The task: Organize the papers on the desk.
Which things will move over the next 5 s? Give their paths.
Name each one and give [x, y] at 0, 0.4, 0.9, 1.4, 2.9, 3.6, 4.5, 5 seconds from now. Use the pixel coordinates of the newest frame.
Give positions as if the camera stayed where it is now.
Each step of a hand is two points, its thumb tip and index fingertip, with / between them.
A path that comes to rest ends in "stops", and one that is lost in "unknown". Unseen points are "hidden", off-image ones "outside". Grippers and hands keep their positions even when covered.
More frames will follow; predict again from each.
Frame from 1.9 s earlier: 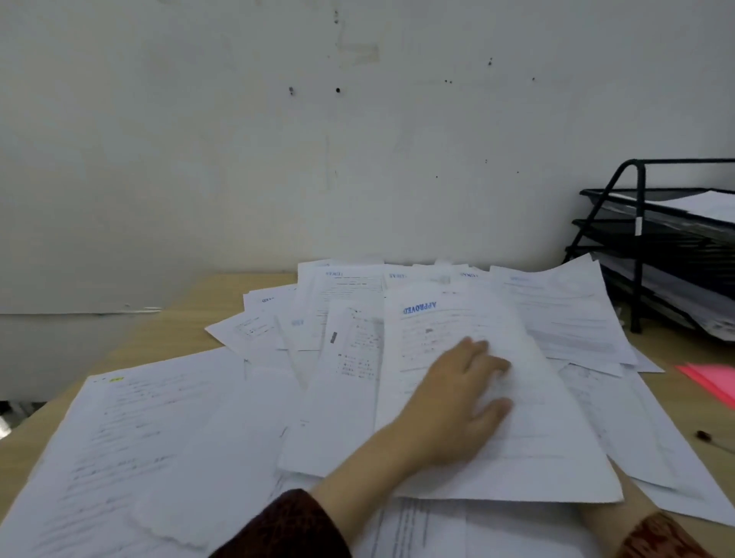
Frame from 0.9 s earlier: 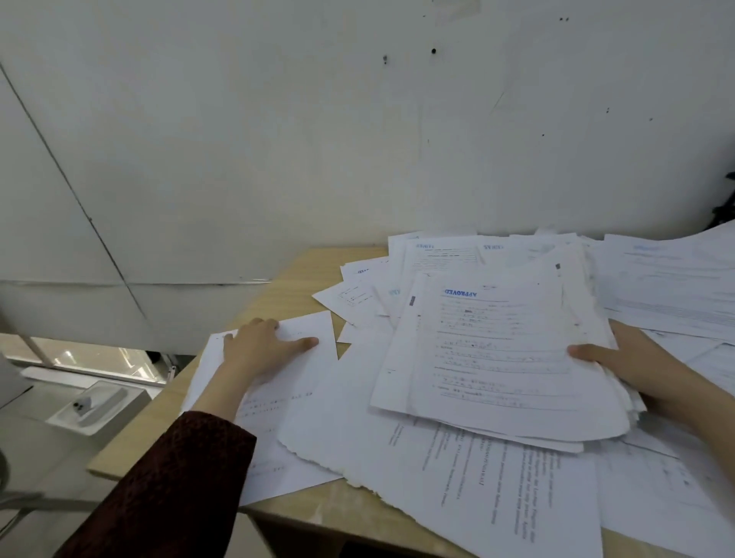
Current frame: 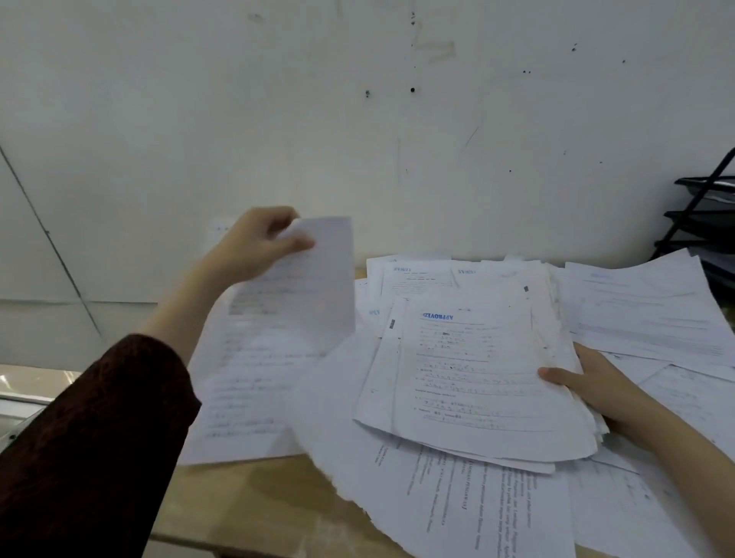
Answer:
stack of white papers: [482, 368] [478, 371] [497, 381] [530, 376] [503, 366] [516, 364] [448, 252] [454, 265]
handwritten sheet with yellow mark and LUNAS stamp: [270, 343] [349, 191] [433, 205] [486, 380] [511, 369] [571, 432] hidden hidden
typed sheet with LUNAS stamp: hidden hidden hidden hidden [362, 253] [469, 351] [454, 252] [465, 259]
left hand: [316, 240]/[293, 247] [406, 131]/[379, 131] [483, 119]/[473, 120] [507, 297]/[491, 291] [315, 200]/[324, 205] [518, 291]/[515, 306] [386, 273]/[374, 257] [368, 265]/[375, 251]
right hand: [535, 366]/[532, 343] [535, 366]/[533, 340] [534, 364]/[532, 339] [545, 331]/[532, 331] [563, 352]/[561, 336] [563, 340]/[558, 331] [519, 270]/[518, 235] [527, 268]/[523, 251]

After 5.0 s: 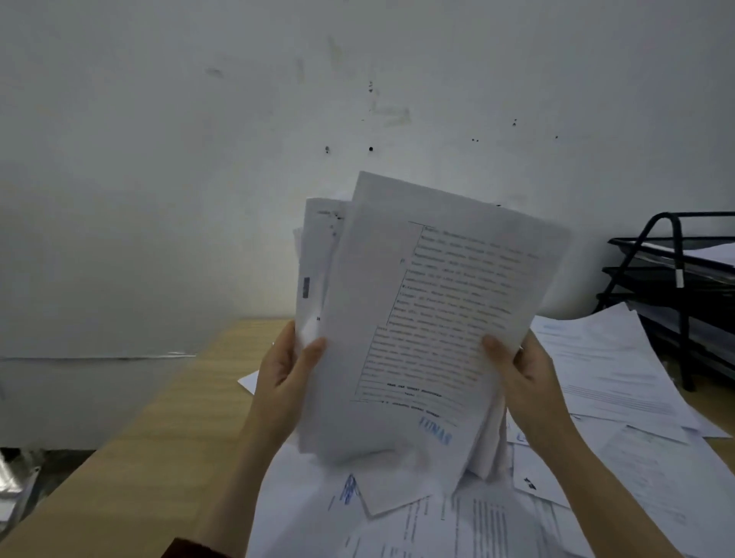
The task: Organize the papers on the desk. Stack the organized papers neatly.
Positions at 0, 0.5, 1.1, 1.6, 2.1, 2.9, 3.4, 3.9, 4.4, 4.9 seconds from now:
stack of white papers: [413, 334] [407, 339] [280, 443] [212, 518] [202, 542] [218, 516] [199, 533] [198, 538] [233, 526] [229, 518]
typed sheet with LUNAS stamp: [425, 328] [402, 339] [286, 436] [220, 508] [196, 519] [228, 470] [203, 502] [188, 501] hidden hidden
mostly blank sheet with LUNAS stamp: hidden hidden hidden [362, 420] [235, 464] [309, 464] [338, 444] [375, 466] [269, 503] [250, 509]
left hand: [321, 336]/[329, 318] [349, 360]/[339, 342] [212, 428]/[209, 413] [130, 511]/[133, 504] [158, 490]/[172, 478] [161, 500]/[171, 484] [172, 486]/[177, 479] [177, 493]/[177, 472] [184, 495]/[176, 484] [170, 512]/[174, 495]
right hand: [487, 336]/[482, 318] [473, 313]/[477, 300] [374, 395]/[372, 353] [375, 488]/[378, 479] [297, 528]/outside [410, 318]/[404, 333] [326, 308]/[295, 316] [395, 320]/[389, 340] [321, 424]/[316, 402] [361, 427]/[368, 389]

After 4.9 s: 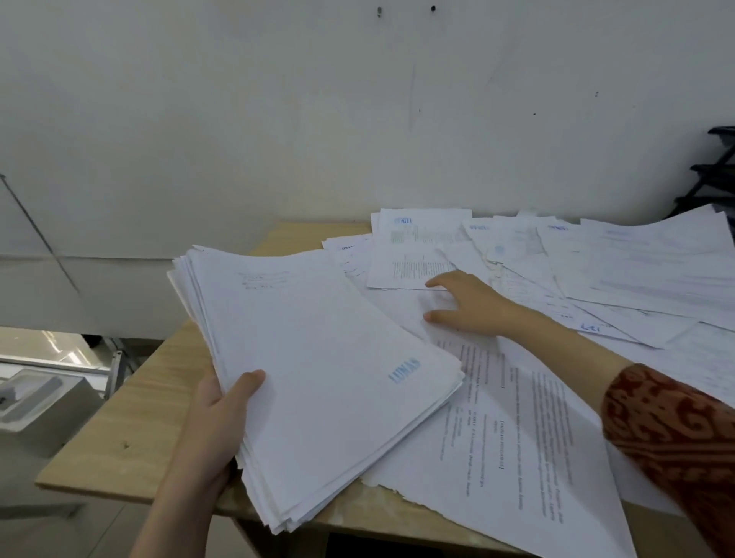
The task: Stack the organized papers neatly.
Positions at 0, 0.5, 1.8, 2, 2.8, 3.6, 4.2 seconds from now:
stack of white papers: [316, 374] [320, 377] [311, 327] [311, 325] [296, 317] [301, 325] [301, 348]
printed sheet with green highlights: [419, 247] [404, 244] [295, 295] [296, 296] hidden hidden hidden
printed sheet with two text blocks and corner stamp: hidden hidden [417, 240] [416, 236] [296, 306] [300, 308] hidden
typed letter with torn edge: [505, 431] [505, 431] [505, 431] [505, 431] [449, 401] [436, 209] [275, 318]
left hand: [264, 366]/[267, 351] [264, 355]/[262, 344] [259, 306]/[260, 290] [256, 309]/[259, 292] [250, 300]/[247, 287] [245, 306]/[250, 297] [223, 272]/[255, 284]
right hand: [422, 313]/[426, 282] [399, 259]/[403, 283] [386, 269]/[400, 257] [390, 271]/[401, 258] [418, 327]/[431, 304] [492, 205]/[483, 203] [252, 304]/[226, 279]

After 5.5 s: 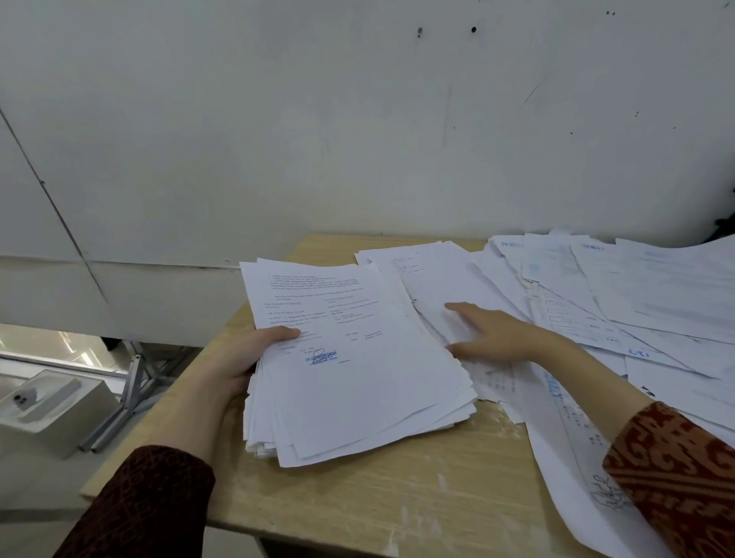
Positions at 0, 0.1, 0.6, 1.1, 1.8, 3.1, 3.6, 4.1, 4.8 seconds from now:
stack of white papers: [350, 362] [352, 361] [353, 360] [349, 361] [353, 363] [371, 379] [374, 388] [381, 389] [373, 386]
mostly blank sheet with small notes: [442, 290] [440, 289] [379, 283] [343, 349] [354, 361] hidden hidden hidden hidden
handwritten worksheet with blue stamp: hidden hidden hidden [471, 307] [444, 283] [381, 378] [379, 378] hidden hidden
worksheet with cartoon and stained corner: [591, 460] [591, 460] [591, 460] [591, 460] [591, 460] [640, 474] [576, 359] [385, 365] [381, 364]
handwritten sheet with bold LUNAS stamp: hidden hidden hidden hidden hidden [518, 354] [518, 354] [539, 364] [558, 373]
left hand: [303, 334]/[308, 317] [303, 334]/[309, 321] [297, 327]/[305, 319] [300, 308]/[308, 310] [304, 322]/[306, 314] [330, 352]/[331, 333] [323, 346]/[328, 332] [322, 325]/[327, 328] [311, 344]/[316, 343]
right hand: [444, 348]/[445, 303] [450, 335]/[449, 307] [419, 284]/[426, 299] [332, 352]/[331, 373] [435, 292]/[442, 302] [521, 366]/[543, 354] [460, 224]/[469, 224] [388, 249]/[398, 247] [488, 300]/[500, 301]

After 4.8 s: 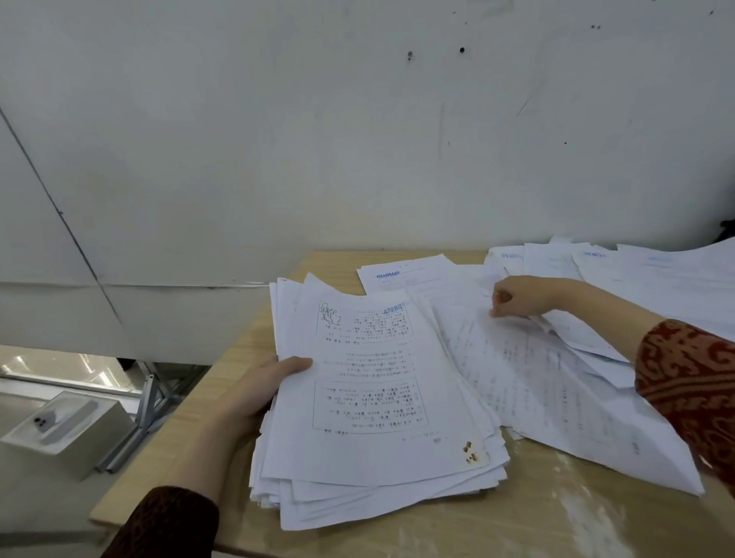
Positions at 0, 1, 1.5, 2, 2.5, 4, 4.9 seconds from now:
stack of white papers: [373, 403] [372, 412] [382, 406] [370, 401] [374, 399] [371, 399] [354, 379]
worksheet with cartoon and stained corner: [367, 385] [441, 335] [380, 392] [366, 383] [365, 393] hidden hidden
handwritten sheet with bold LUNAS stamp: [557, 385] [610, 426] [610, 426] [610, 426] [541, 384] [384, 393] [356, 373]
lined worksheet with APPROVED stamp: [408, 280] [408, 280] [408, 280] [408, 280] [408, 280] [408, 280] [433, 283]
left hand: [311, 362]/[317, 361] [310, 347]/[321, 355] [304, 344]/[320, 358] [315, 357]/[321, 361] [311, 353]/[318, 357] [309, 341]/[314, 344] [287, 339]/[287, 329]
right hand: [487, 312]/[499, 314] [467, 272]/[457, 276] [333, 341]/[312, 345] [327, 418]/[295, 404] [481, 332]/[488, 311] [401, 298]/[403, 299] [484, 316]/[467, 299]

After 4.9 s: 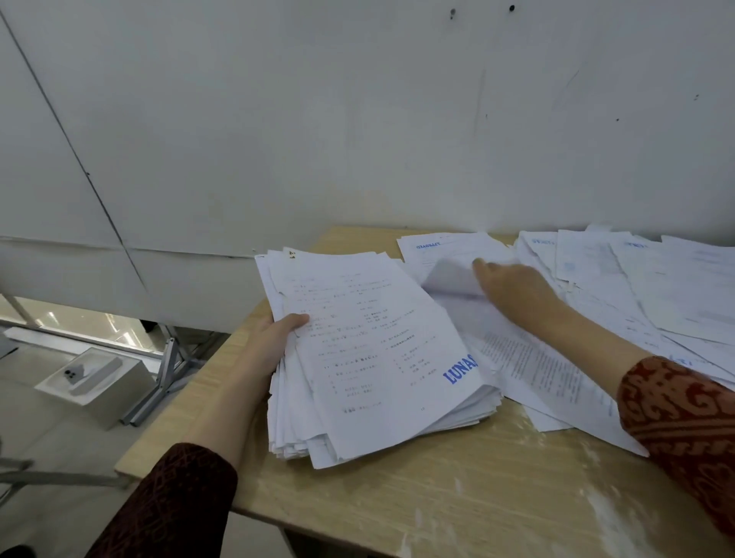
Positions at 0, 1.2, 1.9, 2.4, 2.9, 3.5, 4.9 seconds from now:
stack of white papers: [373, 357] [387, 364] [390, 363] [387, 380] [395, 377] [390, 376] [376, 375]
handwritten sheet with bold LUNAS stamp: [379, 351] [387, 456] [377, 476] [379, 474] [380, 477] [376, 482] hidden
lined worksheet with APPROVED stamp: [459, 265] [387, 348] [390, 346] [381, 375] hidden hidden hidden
printed sheet with two text blocks and LUNAS stamp: [551, 374] [560, 372] [546, 282] [457, 294] [420, 348] [390, 359] hidden
white worksheet with boxed text: hidden hidden [563, 360] [563, 360] [563, 360] [544, 343] [407, 368]
left hand: [307, 312]/[307, 302] [321, 331]/[331, 318] [324, 328]/[330, 315] [325, 326]/[330, 315] [332, 311]/[334, 310] [325, 328]/[329, 317] [322, 297]/[337, 306]
right hand: [512, 302]/[496, 283] [478, 341]/[451, 309] [518, 187]/[515, 190] [458, 190]/[458, 194] [466, 291]/[468, 301] [492, 314]/[470, 307] [363, 377]/[353, 380]

